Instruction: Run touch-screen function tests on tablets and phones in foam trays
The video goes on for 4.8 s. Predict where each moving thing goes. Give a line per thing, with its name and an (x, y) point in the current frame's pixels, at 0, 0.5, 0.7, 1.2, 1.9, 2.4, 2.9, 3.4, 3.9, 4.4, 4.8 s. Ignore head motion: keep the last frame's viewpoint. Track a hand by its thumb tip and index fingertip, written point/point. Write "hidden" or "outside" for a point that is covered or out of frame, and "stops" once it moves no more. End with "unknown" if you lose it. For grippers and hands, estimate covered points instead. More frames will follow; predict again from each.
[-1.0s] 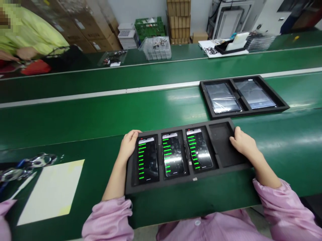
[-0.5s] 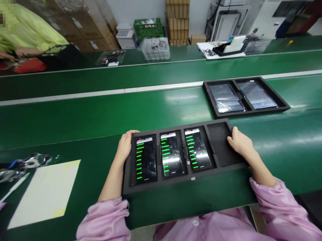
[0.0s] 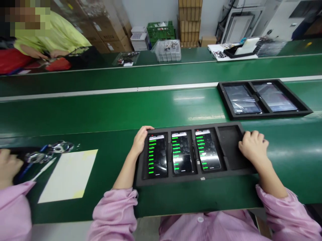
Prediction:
right hand: (241, 139)/(243, 133) (180, 170)/(185, 151) (184, 182)/(191, 163) (196, 189)/(197, 170) (188, 169)/(190, 150) (191, 184)/(191, 160) (186, 164)/(189, 146) (192, 179)/(192, 157) (189, 172)/(190, 153) (184, 164)/(188, 148) (204, 156)/(209, 147)

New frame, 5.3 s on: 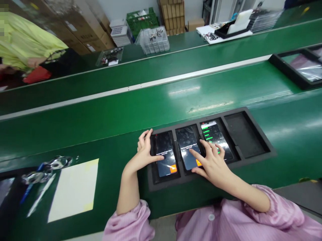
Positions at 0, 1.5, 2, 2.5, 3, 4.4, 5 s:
left hand: (164, 155)/(152, 129) (160, 144)/(157, 140) (169, 151)/(158, 136) (168, 152)/(159, 137) (165, 148)/(160, 138) (166, 171)/(149, 134) (167, 175)/(157, 135)
right hand: (191, 166)/(192, 150) (213, 134)/(221, 135) (213, 138)/(217, 129) (213, 135)/(215, 126) (181, 147)/(190, 128) (194, 159)/(191, 142) (231, 168)/(224, 161)

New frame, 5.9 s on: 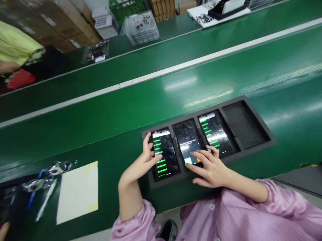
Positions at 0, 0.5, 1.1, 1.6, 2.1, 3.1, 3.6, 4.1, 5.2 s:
black smartphone: (215, 134) (215, 134) (215, 134) (215, 134) (215, 134) (226, 135) (232, 136) (239, 137) (216, 134)
left hand: (163, 152)/(149, 133) (167, 157)/(149, 131) (156, 145)/(154, 136) (160, 159)/(158, 136) (163, 149)/(158, 137) unknown
right hand: (192, 178)/(188, 165) (199, 170)/(196, 150) (195, 160)/(193, 146) (205, 156)/(203, 139) (224, 141)/(220, 131) (240, 120)/(216, 128) unknown

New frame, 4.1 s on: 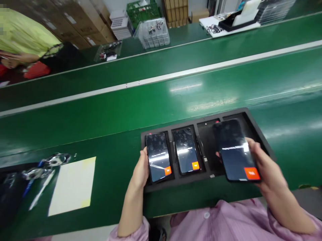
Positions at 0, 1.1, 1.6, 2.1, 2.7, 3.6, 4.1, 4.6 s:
black smartphone: (186, 150) (186, 151) (200, 153) (214, 155) (186, 150) stops
black smartphone: (237, 150) (215, 143) stops
left hand: (143, 146)/(156, 143) (136, 143)/(147, 135) (141, 140)/(151, 138) (144, 140)/(152, 136) (154, 152)/(151, 137) (156, 172)/(153, 140) (155, 145)/(137, 129) (158, 166)/(147, 138)
right hand: (245, 140)/(229, 141) (198, 141)/(181, 143) unknown

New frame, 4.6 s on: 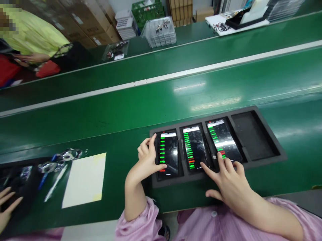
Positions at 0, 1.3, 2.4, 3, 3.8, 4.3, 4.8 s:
left hand: (166, 162)/(155, 135) (167, 151)/(146, 130) (163, 149)/(144, 129) (189, 158)/(184, 145) (190, 157)/(187, 144) (175, 153)/(169, 144) (172, 147)/(166, 145)
right hand: (201, 187)/(201, 161) (204, 178)/(201, 155) (190, 166)/(195, 145) (221, 145)/(227, 132) (219, 142)/(221, 131) stops

